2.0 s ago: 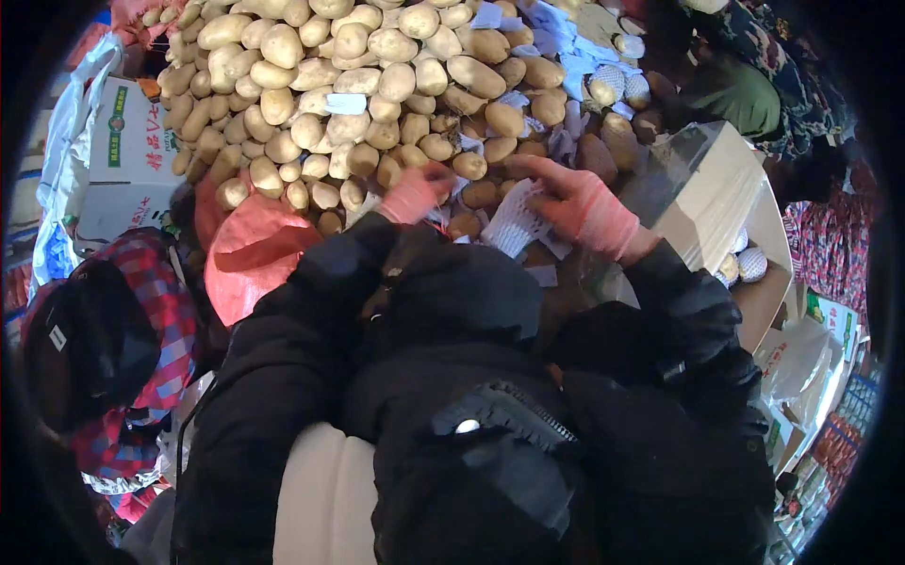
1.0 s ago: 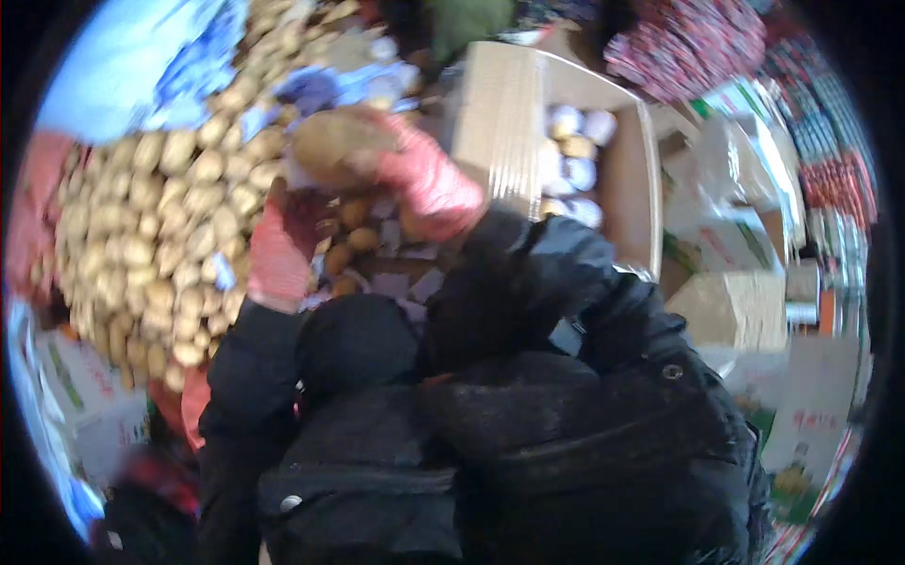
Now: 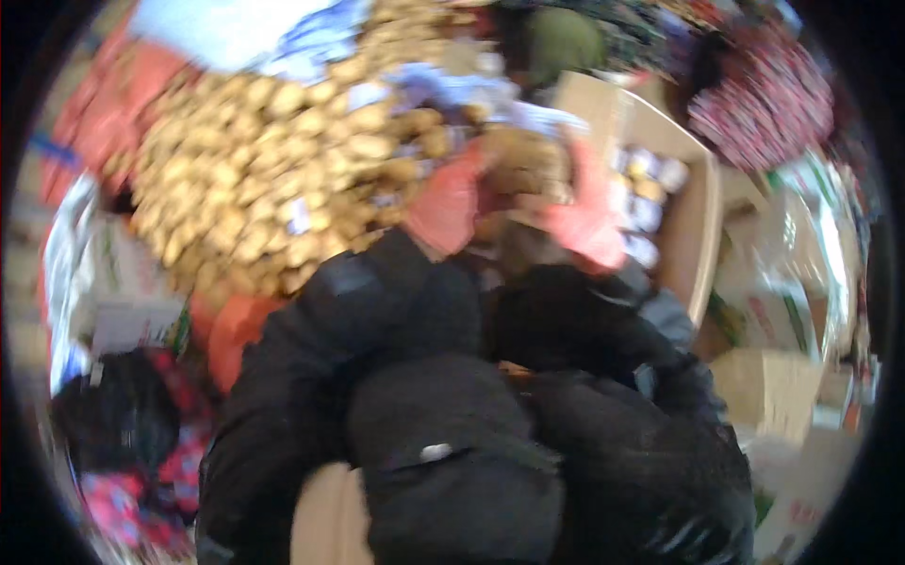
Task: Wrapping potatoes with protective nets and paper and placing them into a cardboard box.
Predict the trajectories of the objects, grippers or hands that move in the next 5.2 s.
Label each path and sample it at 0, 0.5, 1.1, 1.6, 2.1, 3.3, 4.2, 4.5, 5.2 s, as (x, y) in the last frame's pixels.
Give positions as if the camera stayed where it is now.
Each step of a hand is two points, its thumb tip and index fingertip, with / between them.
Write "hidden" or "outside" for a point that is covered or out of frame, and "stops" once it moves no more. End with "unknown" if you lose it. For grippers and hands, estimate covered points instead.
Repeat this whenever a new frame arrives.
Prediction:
white foam net sleeve: (546, 120) (454, 273) (462, 260) (471, 255) (471, 257) (508, 174) (495, 149) (659, 204) hidden
large scarred potato: (525, 162) (288, 341) (334, 395) hidden hidden hidden hidden hidden hidden
yellow potato: hidden hidden hidden hidden hidden hidden (516, 161) (654, 210) hidden
left hand: (485, 144)/(519, 140) (268, 348)/(282, 325) (325, 382)/(330, 380) (300, 380)/(287, 372) (315, 385)/(309, 382) (414, 248)/(409, 238) (490, 175)/(498, 161) (446, 164)/(451, 158) (381, 224)/(383, 220)
right hand: (531, 194)/(561, 128) (466, 261)/(452, 246) (467, 253)/(461, 239) (476, 249)/(471, 234) (481, 247)/(475, 231) (536, 175)/(524, 161) (520, 177)/(535, 130) (652, 218)/(666, 192) (637, 330)/(619, 319)

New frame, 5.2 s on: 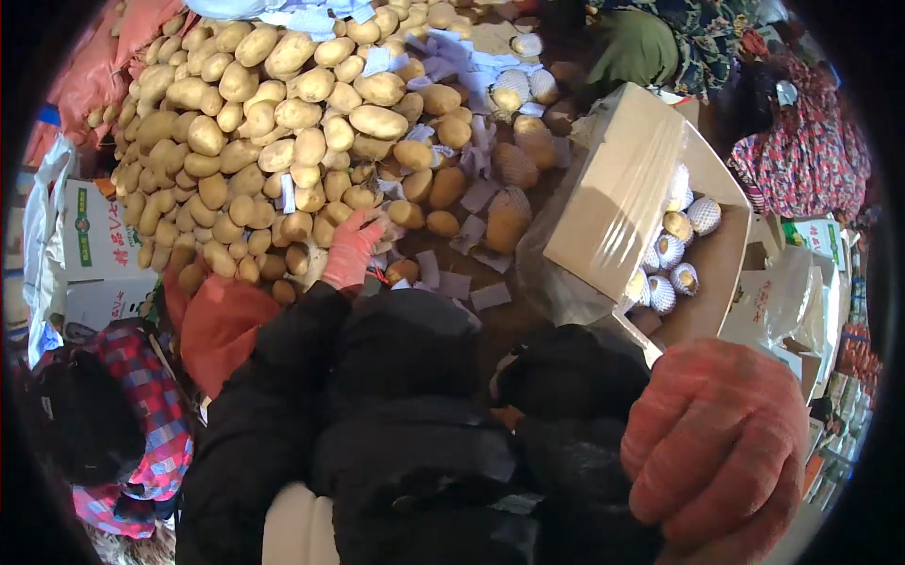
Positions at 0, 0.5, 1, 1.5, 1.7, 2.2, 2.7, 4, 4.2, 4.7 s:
white foam net sleeve: hidden hidden hidden (473, 157) (473, 158) (467, 234) (510, 199) (674, 254) (660, 264) hidden
yellow potato: (413, 155) (413, 155) (413, 155) (413, 155) (413, 155) (413, 155) (418, 151) (694, 241) hidden hidden
left hand: (387, 223)/(390, 216) (387, 227)/(387, 220) (405, 205)/(406, 200) (473, 171)/(468, 154) (465, 159)/(462, 136) (460, 218)/(475, 186) (427, 164)/(432, 146) (393, 172)/(398, 154) (380, 203)/(380, 192) (468, 212)/(473, 179)
right hand: outside (683, 519)/(681, 502) (727, 446)/(739, 442) (555, 202)/(551, 194) (550, 187)/(549, 157) (480, 238)/(470, 209) (536, 200)/(520, 169) (673, 278)/(696, 253) (660, 272)/(671, 254) (647, 207)/(653, 187)

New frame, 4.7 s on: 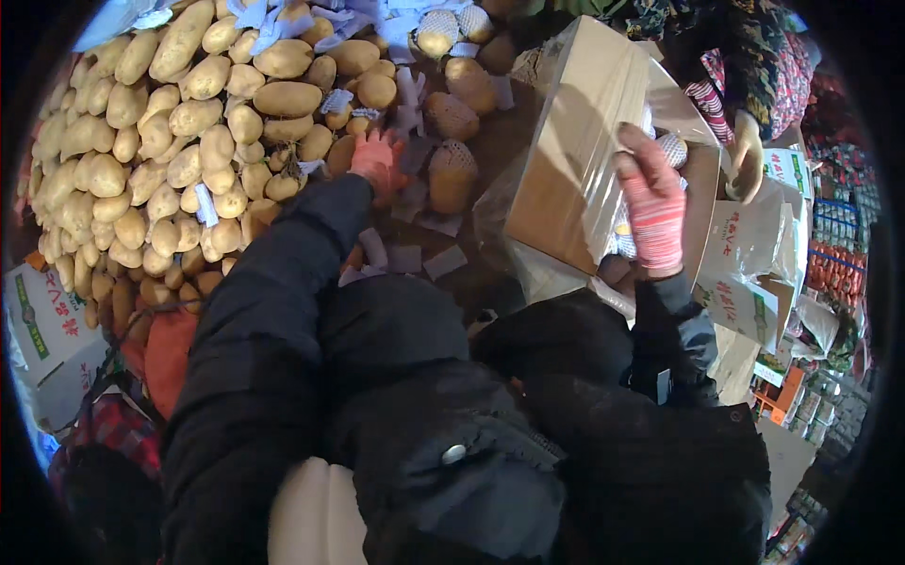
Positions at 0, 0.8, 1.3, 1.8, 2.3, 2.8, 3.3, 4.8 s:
white foam net sleeve: (410, 155) (405, 215) (444, 151) (533, 56) (444, 169) (666, 154) hidden hidden
long yellow potato: (287, 99) (287, 99) (300, 97) (477, 85) (508, 212) (663, 159) hidden hidden
white foam net sleeve: hidden hidden hidden hidden hidden hidden (396, 193) (440, 192)
left hand: (402, 177)/(403, 138) (382, 172)/(382, 158) (298, 114)/(293, 86) (402, 94)/(457, 90) (424, 147)/(439, 135) (310, 154)/(307, 132) (383, 200)/(393, 182) (357, 160)/(349, 138)
right hand: (617, 164)/(624, 140) (420, 205)/(407, 159) (459, 152)/(453, 107) (483, 139)/(517, 43) (538, 235)/(537, 157) (654, 171)/(683, 155) (658, 129)/(670, 110) (453, 195)/(435, 144)

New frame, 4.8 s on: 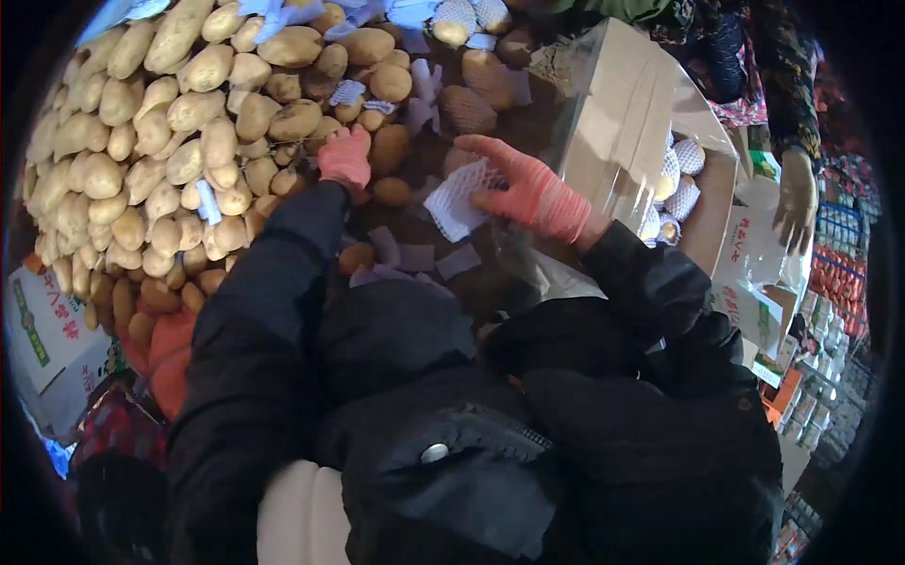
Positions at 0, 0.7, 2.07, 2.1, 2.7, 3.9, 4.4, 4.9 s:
white foam net sleeve: (462, 199) (566, 189) hidden hidden hidden hidden hidden hidden
yellow potato: (353, 144) (516, 105) hidden hidden hidden hidden hidden hidden
white foam net sleeve: hidden hidden (424, 116) (425, 113) (457, 169) (600, 138) (623, 285) hidden
long yellow potato: (389, 148) hidden hidden hidden hidden (586, 84) (569, 232) hidden
left hand: (367, 154)/(359, 131) (470, 110)/(486, 93) (428, 142)/(422, 117) (429, 137)/(420, 112) (436, 150)/(445, 132) (496, 102)/(512, 90) (569, 298)/(583, 280) (355, 188)/(355, 176)
right hand: (477, 203)/(458, 147) (587, 174)/(562, 97) (685, 230)/(686, 213) (681, 224)/(681, 206) (490, 166)/(485, 128) (701, 168)/(644, 90) (623, 291)/(663, 245) (665, 270)/(663, 259)

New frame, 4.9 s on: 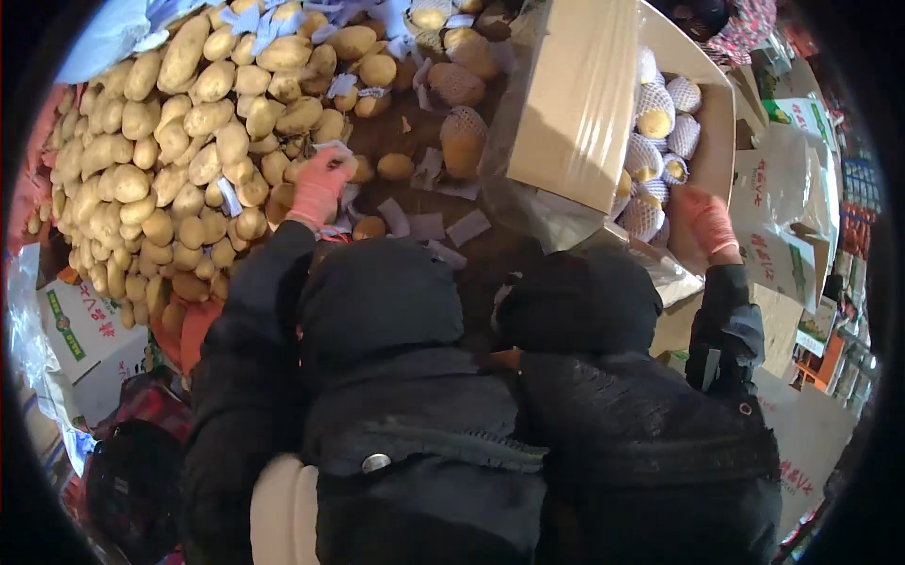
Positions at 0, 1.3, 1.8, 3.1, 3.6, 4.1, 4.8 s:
white foam net sleeve: hidden (344, 131) (388, 122) (454, 112) (646, 154) hidden hidden
yellow potato: hidden hidden hidden (508, 89) (661, 135) hidden hidden
white foam net sleeve: hidden hidden hidden hidden hidden (404, 225) (364, 144)
left hand: (356, 164)/(356, 154) (334, 109)/(349, 93) (375, 107)/(384, 96) (446, 93)/(476, 69) (314, 118)/(319, 110) (384, 228)/(396, 212) (346, 138)/(362, 110)
right hand: (679, 209)/(675, 198) (374, 113)/(365, 93) (395, 109)/(389, 83) (570, 106)/(525, 53) (648, 161)/(664, 124) (650, 91)/(649, 76) (385, 119)/(368, 97)

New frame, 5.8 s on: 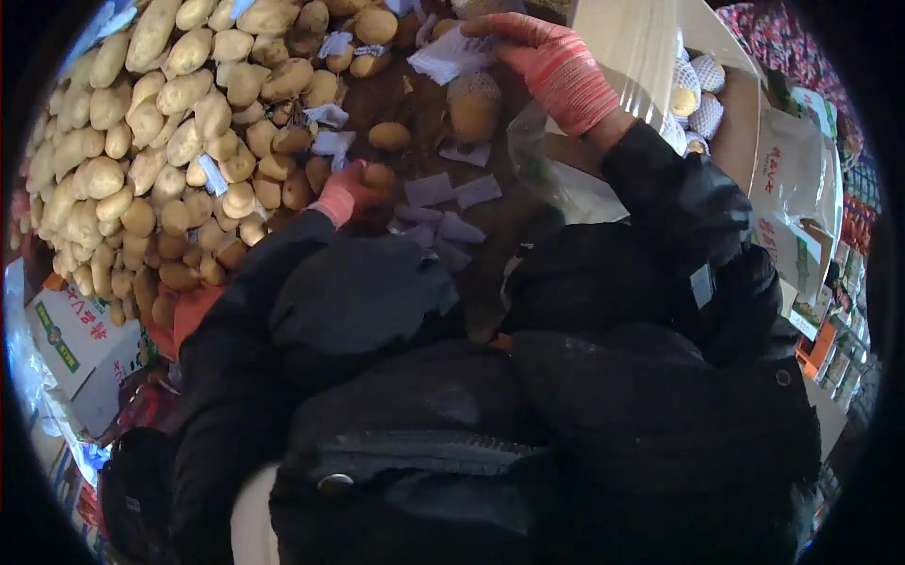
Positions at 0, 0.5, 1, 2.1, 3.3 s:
white foam net sleeve: (452, 55) (811, 229) (742, 185) hidden (760, 229)
yellow potato: (375, 179) (561, 11) (722, 171) hidden hidden
white foam net sleeve: hidden hidden hidden (418, 99) outside
left hand: (377, 199)/(372, 180) (470, 45)/(486, 32) (382, 72)/(382, 43) (416, 107)/(415, 66) (361, 26)/(445, 31)
right hand: (490, 57)/(471, 25) (738, 70)/outside (704, 185)/(730, 154) (453, 79)/(438, 48) (513, 26)/outside

